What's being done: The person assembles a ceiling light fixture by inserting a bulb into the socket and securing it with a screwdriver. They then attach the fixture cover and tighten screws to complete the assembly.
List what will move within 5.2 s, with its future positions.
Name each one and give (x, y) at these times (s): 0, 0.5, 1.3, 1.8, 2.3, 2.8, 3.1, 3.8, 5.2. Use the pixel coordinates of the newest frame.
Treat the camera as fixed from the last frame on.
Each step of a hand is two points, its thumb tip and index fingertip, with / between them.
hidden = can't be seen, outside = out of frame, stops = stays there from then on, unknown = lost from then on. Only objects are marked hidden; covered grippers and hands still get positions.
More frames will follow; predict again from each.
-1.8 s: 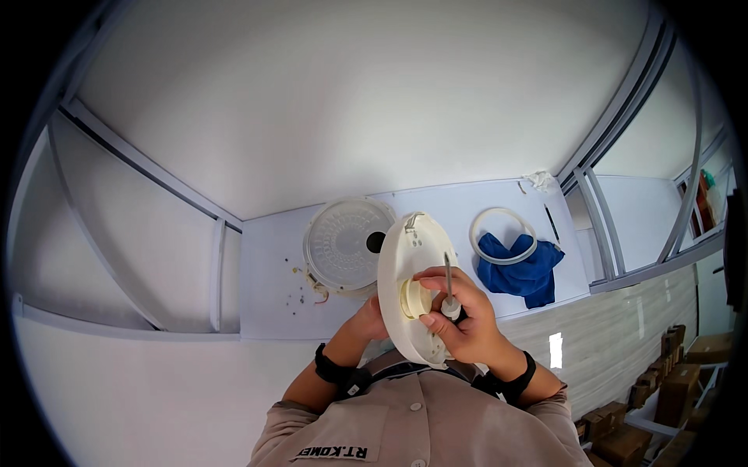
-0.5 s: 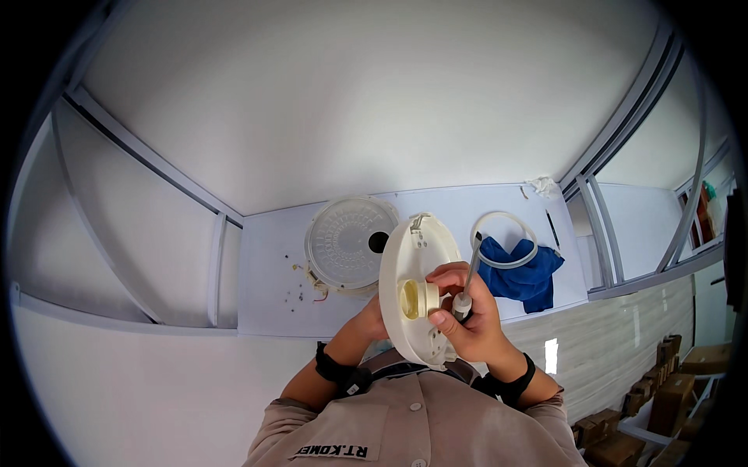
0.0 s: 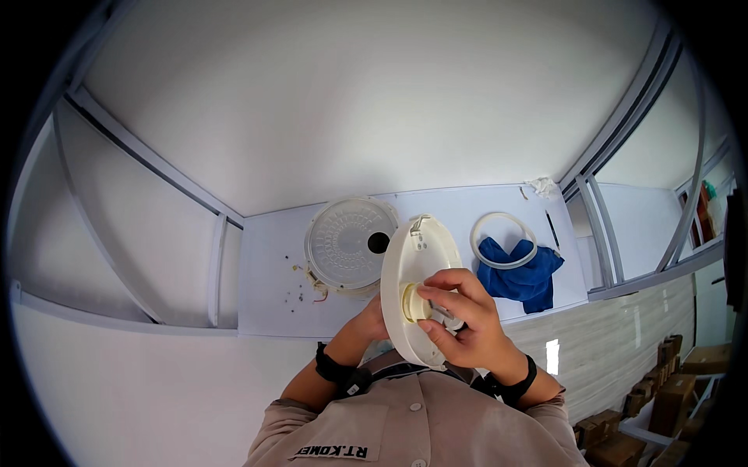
white round plastic lid: (422, 290) (416, 290) (419, 291) (419, 290) (421, 292) (415, 291) (414, 290) (416, 295) (406, 298)
cream round socket insert: (416, 302) (410, 302) (408, 300) (409, 302) (414, 306) (413, 307) (412, 308) (412, 313) (401, 329)
screwdriver with silver shaft: (453, 321) (452, 320) (452, 317) (448, 323) (446, 328) (435, 327) (434, 327) (435, 334) (434, 351)
left hand: (406, 301)/(425, 280) (404, 303)/(420, 282) (412, 307)/(425, 286) (419, 310)/(432, 288) (420, 313)/(430, 298) (420, 326)/(424, 302) (419, 321)/(424, 302) (419, 316)/(425, 303) (409, 345)/(417, 291)
right hand: (424, 323)/(420, 293) (424, 323)/(420, 292) (425, 323)/(420, 304) (423, 319)/(421, 308) (432, 320)/(414, 298) (419, 328)/(408, 296) (417, 330)/(408, 294) (416, 333)/(409, 300) (399, 348)/(393, 323)

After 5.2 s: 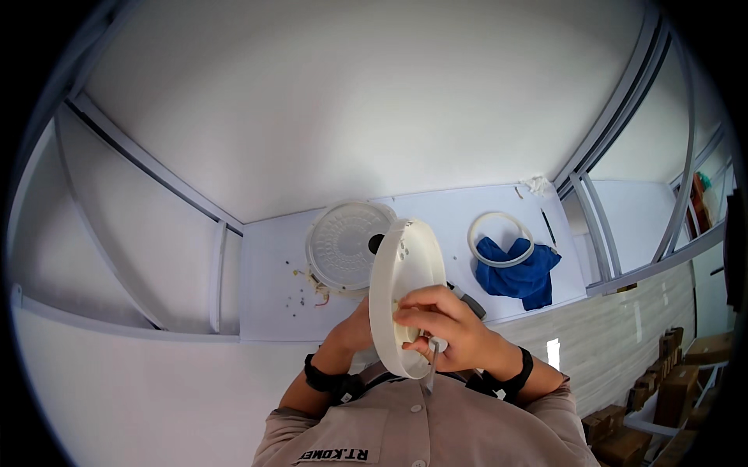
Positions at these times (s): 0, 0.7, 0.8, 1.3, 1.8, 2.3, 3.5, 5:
white round plastic lid: (407, 297) (388, 296) (387, 295) (376, 303) (385, 306) (390, 290) (384, 288) (372, 285)
cream round socket insert: (403, 326) (407, 341) (408, 340) (404, 348) (420, 353) (416, 335) (416, 330) (404, 335)
screwdriver with silver shaft: (436, 346) (442, 349) (440, 345) (437, 354) (444, 356) (439, 341) (449, 327) (442, 349)
left hand: (411, 342)/(417, 289) (410, 360)/(385, 270) (410, 360)/(385, 271) (406, 366)/(399, 303) (407, 361)/(382, 302) (410, 359)/(389, 266) (403, 338)/(394, 288) (368, 326)/(377, 292)
right hand: (402, 345)/(396, 319) (403, 366)/(402, 323) (403, 366)/(402, 322) (405, 369)/(396, 333) (420, 359)/(401, 345) (415, 341)/(398, 320) (418, 352)/(409, 311) (411, 347)/(402, 321)

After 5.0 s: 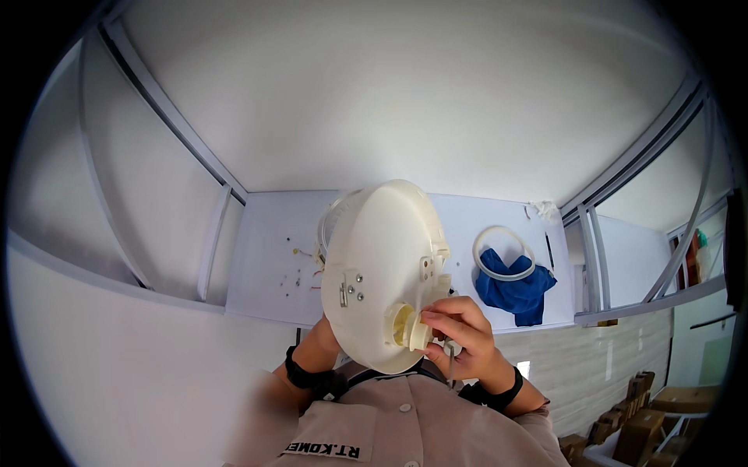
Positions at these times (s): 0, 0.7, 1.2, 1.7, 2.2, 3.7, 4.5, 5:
white round plastic lid: (385, 276) (397, 279) (400, 277) (404, 278) (411, 271) (421, 273) (420, 268) (414, 268)
cream round socket insert: (416, 330) (407, 330) (415, 328) (413, 328) (417, 317) (425, 291) (430, 284) (389, 276)
screwdriver with silver shaft: (452, 349) (441, 352) (447, 349) (445, 346) (448, 329) (444, 305) (448, 298) (458, 294)
left hand: (374, 317)/(387, 283) (364, 299)/(389, 279) (369, 302)/(393, 279) (374, 306)/(397, 279) (387, 279)/(408, 257) (416, 252)/(426, 253) (416, 246)/(423, 249) (413, 258)/(426, 248)
right hand: (419, 343)/(419, 317) (421, 338)/(410, 318) (418, 342)/(419, 310) (420, 342)/(417, 311) (424, 339)/(416, 305) (413, 313)/(424, 282) (417, 300)/(427, 286) (430, 300)/(437, 270)

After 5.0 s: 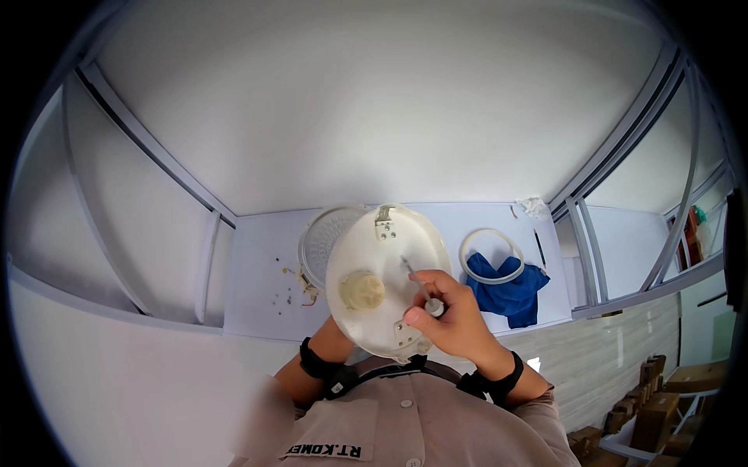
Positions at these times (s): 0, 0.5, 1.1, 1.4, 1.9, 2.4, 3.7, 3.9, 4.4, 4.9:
white round plastic lid: (388, 281) (359, 270) (269, 260) (317, 263) (454, 257) (491, 273) stops
cream round socket insert: (365, 291) (323, 283) (254, 292) (308, 292) hidden hidden hidden hidden hidden hidden
screwdriver with silver shaft: (432, 305) (483, 287) (472, 280) (469, 285) (496, 298) (517, 316) (520, 310) (530, 308) (473, 317) (440, 319)
left hand: (386, 272)/(401, 261) (334, 253)/(346, 238) (251, 268)/(253, 257) (302, 261)/(292, 242) (452, 253)/(435, 239) (459, 275)/(457, 260) (448, 285)/(449, 280) (439, 297)/(440, 291) (374, 304)/(385, 303) (371, 330)/(375, 325)
right hand: (403, 313)/(410, 283) (459, 281)/(459, 275) (449, 276)/(449, 272) (447, 288)/(442, 275) (471, 303)/(480, 277) (505, 300)/(503, 301) (506, 310)/(530, 300) (512, 308)/(541, 294) (456, 323)/(466, 300) (425, 327)/(427, 310)

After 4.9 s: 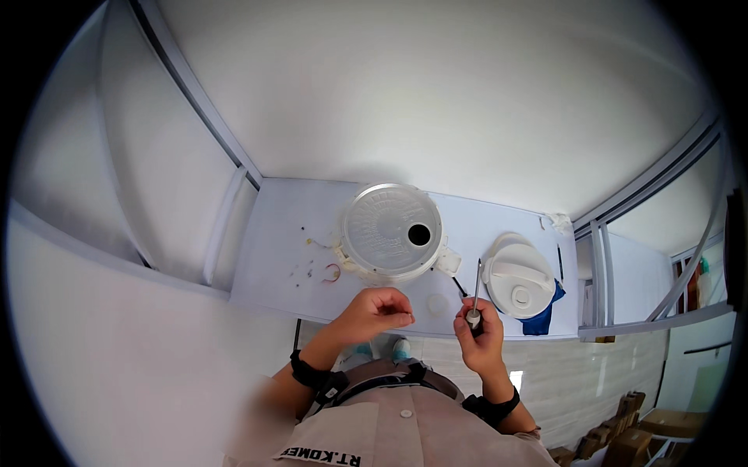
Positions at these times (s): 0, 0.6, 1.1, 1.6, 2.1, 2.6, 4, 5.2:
screwdriver with silver shaft: (473, 314) (453, 312) (456, 313) (453, 313) (454, 316) (419, 340) (419, 346) (421, 328)
left hand: (404, 316)/(408, 311) (348, 295)/(347, 292) (334, 272)/(333, 272) (383, 303)/(380, 297) (384, 302)/(385, 299) (357, 305)/(364, 299) (351, 307)/(357, 304) (365, 299)/(367, 293)
right hand: (457, 320)/(463, 303) (438, 318)/(441, 303) (442, 318)/(443, 303) (439, 317)/(440, 302) (441, 321)/(443, 306) (413, 349)/(404, 327) (411, 356)/(398, 331) (418, 336)/(408, 312)

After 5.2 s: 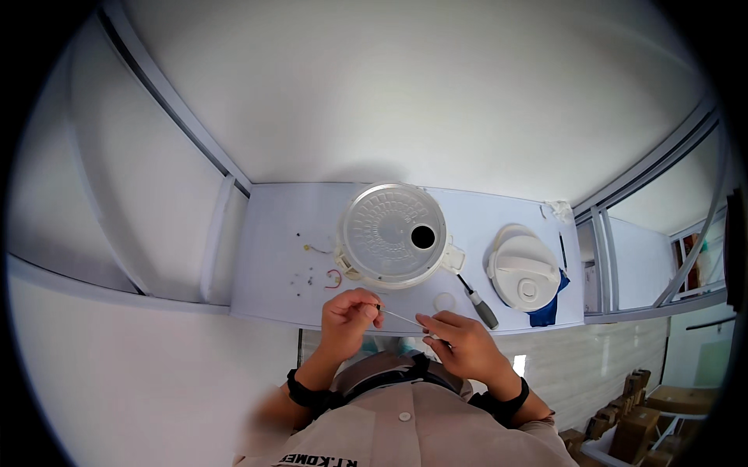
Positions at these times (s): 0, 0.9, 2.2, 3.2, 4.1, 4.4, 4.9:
screwdriver with silver shaft: (432, 334) (425, 333) (429, 336) (480, 291) (478, 286) stops
gray-handled screwdriver with black shaft: (480, 307) (480, 307) (480, 307) (480, 307) (480, 305) (477, 306) (507, 292)
small screw: (379, 308) (378, 293) (374, 290) hidden hidden hidden hidden
left hand: (372, 308)/(374, 302) (366, 290)/(373, 286) (362, 284)/(370, 284) (381, 302)/(385, 300) (403, 300)/(407, 298) (409, 301)/(411, 298) (410, 300)/(414, 297)
right hand: (430, 341)/(418, 318) (424, 344)/(407, 315) (423, 341)/(408, 312) (478, 296)/(484, 290) (460, 306)/(469, 298) (457, 312)/(466, 304) (483, 304)/(492, 302)

